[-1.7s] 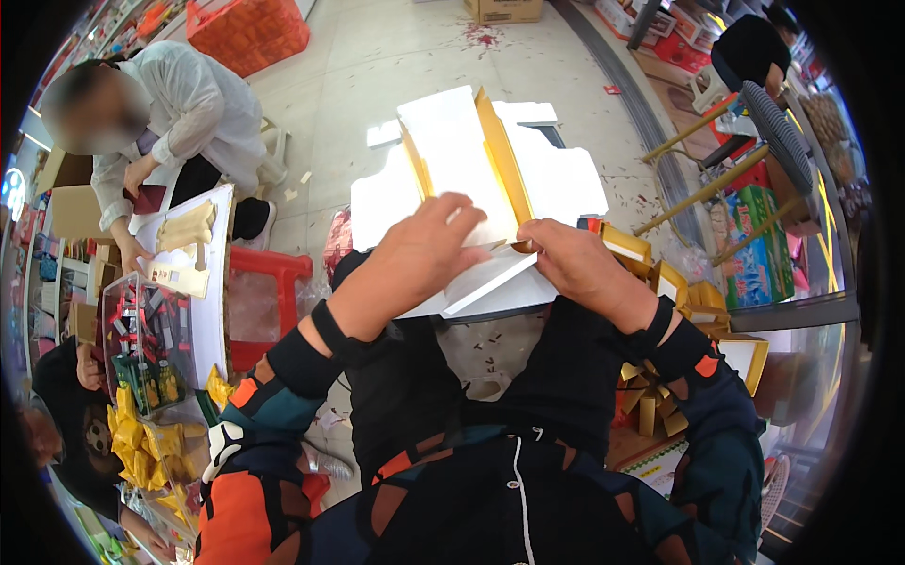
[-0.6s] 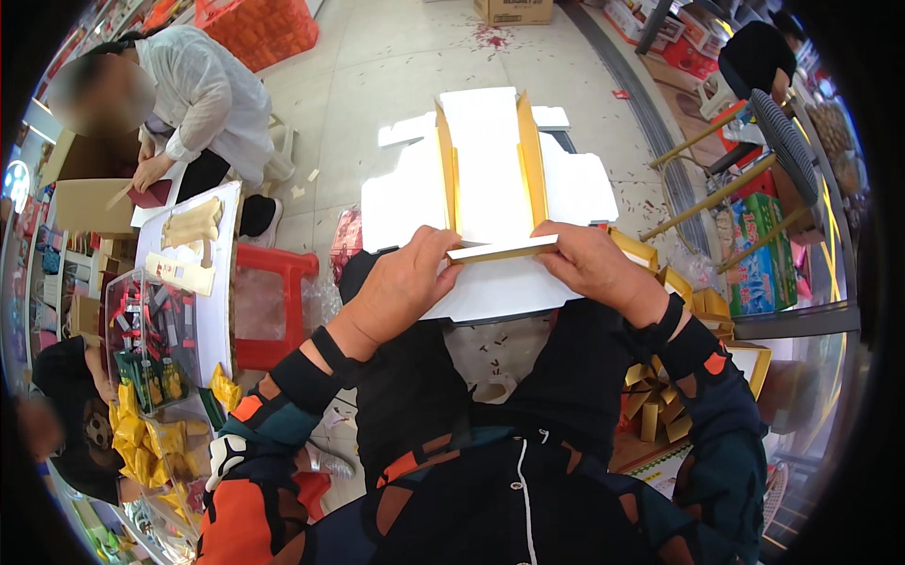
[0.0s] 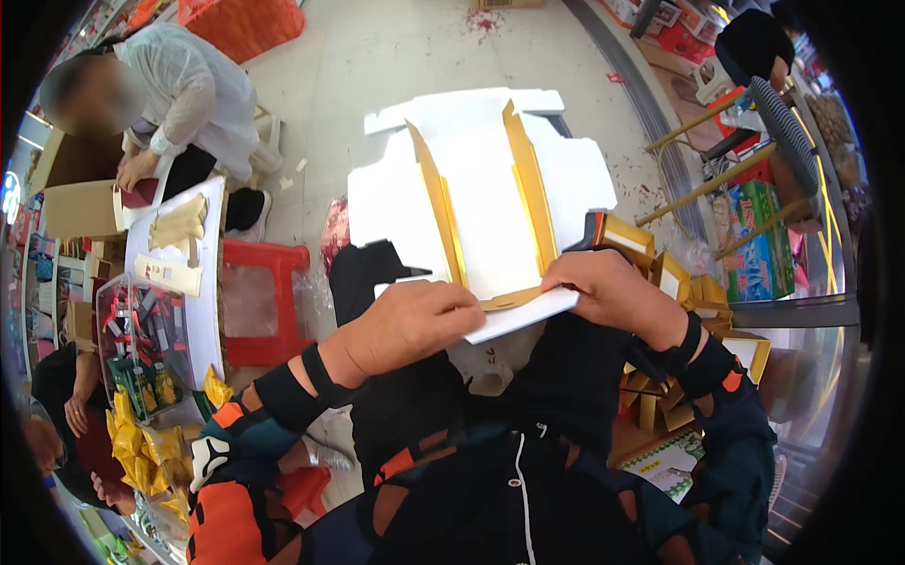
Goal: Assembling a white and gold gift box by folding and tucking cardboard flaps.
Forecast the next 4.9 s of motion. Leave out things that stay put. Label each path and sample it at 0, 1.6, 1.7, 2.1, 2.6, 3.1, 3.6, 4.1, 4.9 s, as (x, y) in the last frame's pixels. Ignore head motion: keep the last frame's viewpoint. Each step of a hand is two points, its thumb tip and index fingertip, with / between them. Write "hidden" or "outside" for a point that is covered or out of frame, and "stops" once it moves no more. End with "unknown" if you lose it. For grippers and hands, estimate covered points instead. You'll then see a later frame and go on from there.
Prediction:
white and gold gift box: (484, 219) (477, 165) (477, 165) (477, 162) (477, 160) (475, 161) (472, 160) (471, 160) (478, 172)
left hand: (458, 329)/(476, 320) (469, 256)/(486, 232) (472, 253)/(484, 232) (472, 232)/(462, 188) (471, 249)/(467, 235) (475, 246)/(470, 238) (471, 246)/(466, 239) (472, 250)/(472, 231) (504, 236)/(497, 227)
right hand: (561, 295)/(546, 285) (527, 230)/(534, 244) (525, 230)/(533, 243) (520, 227)/(526, 215) (523, 241)/(532, 217) (518, 240)/(522, 231) (509, 239)/(509, 236) (509, 234)/(504, 238) (540, 230)/(520, 202)

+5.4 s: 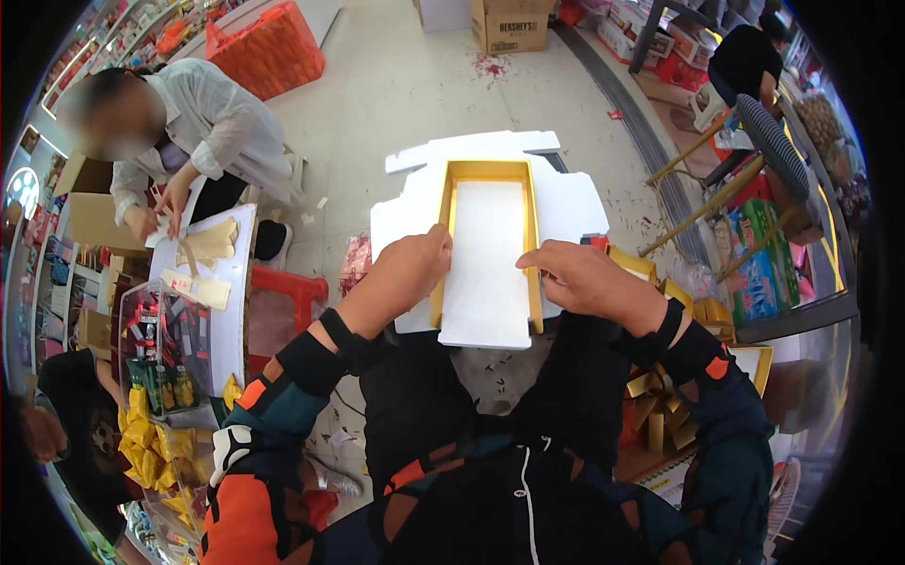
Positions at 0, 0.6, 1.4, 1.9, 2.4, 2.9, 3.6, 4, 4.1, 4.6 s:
white and gold gift box: (486, 240) (483, 232) (488, 210) (489, 208) (496, 208) (492, 208) (487, 203) stops
left hand: (447, 251)/(442, 246) (454, 303)/(459, 279) (486, 262)/(471, 249) (487, 266)/(472, 256) (459, 278)/(491, 256) (470, 256)/(463, 252) (481, 255)/(472, 252) (481, 253)/(486, 232) (479, 253)/(492, 229) (479, 260)/(487, 239)
right hand: (547, 277)/(524, 262) (534, 284)/(532, 269) (525, 238)/(523, 254) (518, 245)/(517, 260) (523, 239)/(524, 258) (533, 229)/(529, 248) (526, 230)/(535, 242) (522, 243)/(534, 242) stops

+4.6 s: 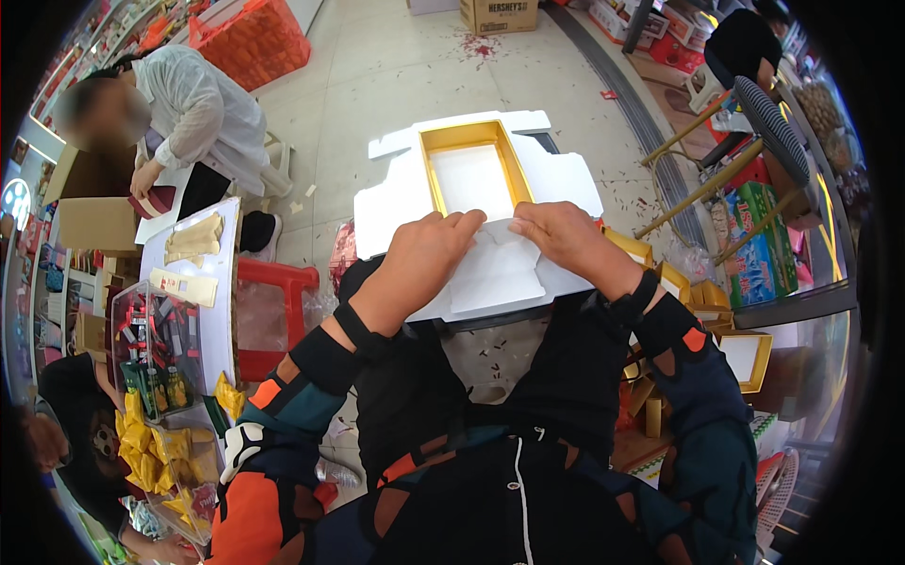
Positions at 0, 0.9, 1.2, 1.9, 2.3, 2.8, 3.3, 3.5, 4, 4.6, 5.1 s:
white and gold gift box: (474, 181) (476, 182) (478, 185) (477, 187) (482, 194) (484, 200) (484, 208) (482, 207) (481, 202) stops
left hand: (468, 245)/(476, 224) (470, 236)/(465, 230) (430, 240)/(427, 224) (436, 278)/(452, 255) (441, 267)/(450, 254) (447, 272)/(458, 242) (457, 278)/(472, 257) (465, 281)/(470, 265) (470, 268)/(461, 221) (461, 263)/(475, 234) (467, 277)/(481, 257)
right hand: (511, 226)/(521, 227) (528, 232)/(522, 223) (527, 227)/(529, 226) (530, 226)/(531, 226) (535, 260)/(528, 250) (536, 257)/(529, 252) (533, 273)/(530, 264) (524, 273)/(531, 266) (519, 256)/(529, 264) (521, 253)/(534, 259) (527, 264)/(535, 234)

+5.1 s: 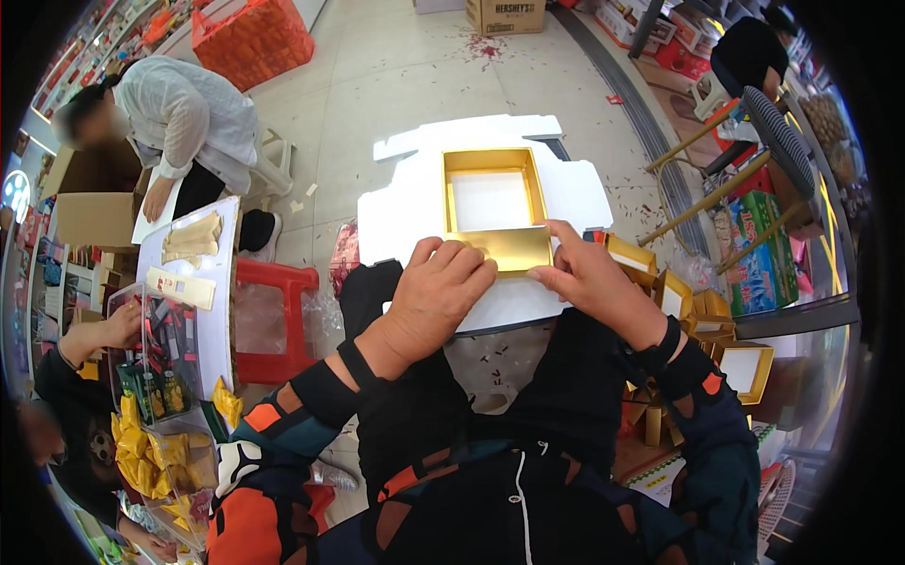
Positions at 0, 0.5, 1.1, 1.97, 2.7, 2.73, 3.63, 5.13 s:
left hand: (473, 288)/(488, 268) (473, 279)/(486, 270) (477, 272)/(478, 272) (456, 276)/(458, 240) (458, 287)/(461, 236) (459, 288)/(464, 238) (451, 286)/(459, 229) (438, 328)/(457, 255)
right hand: (535, 275)/(543, 244) (525, 283)/(521, 262) (521, 269)/(519, 270) (533, 275)/(520, 245) (534, 264)/(534, 247) (534, 264)/(535, 247) (530, 256)/(529, 237) (517, 264)/(512, 250)

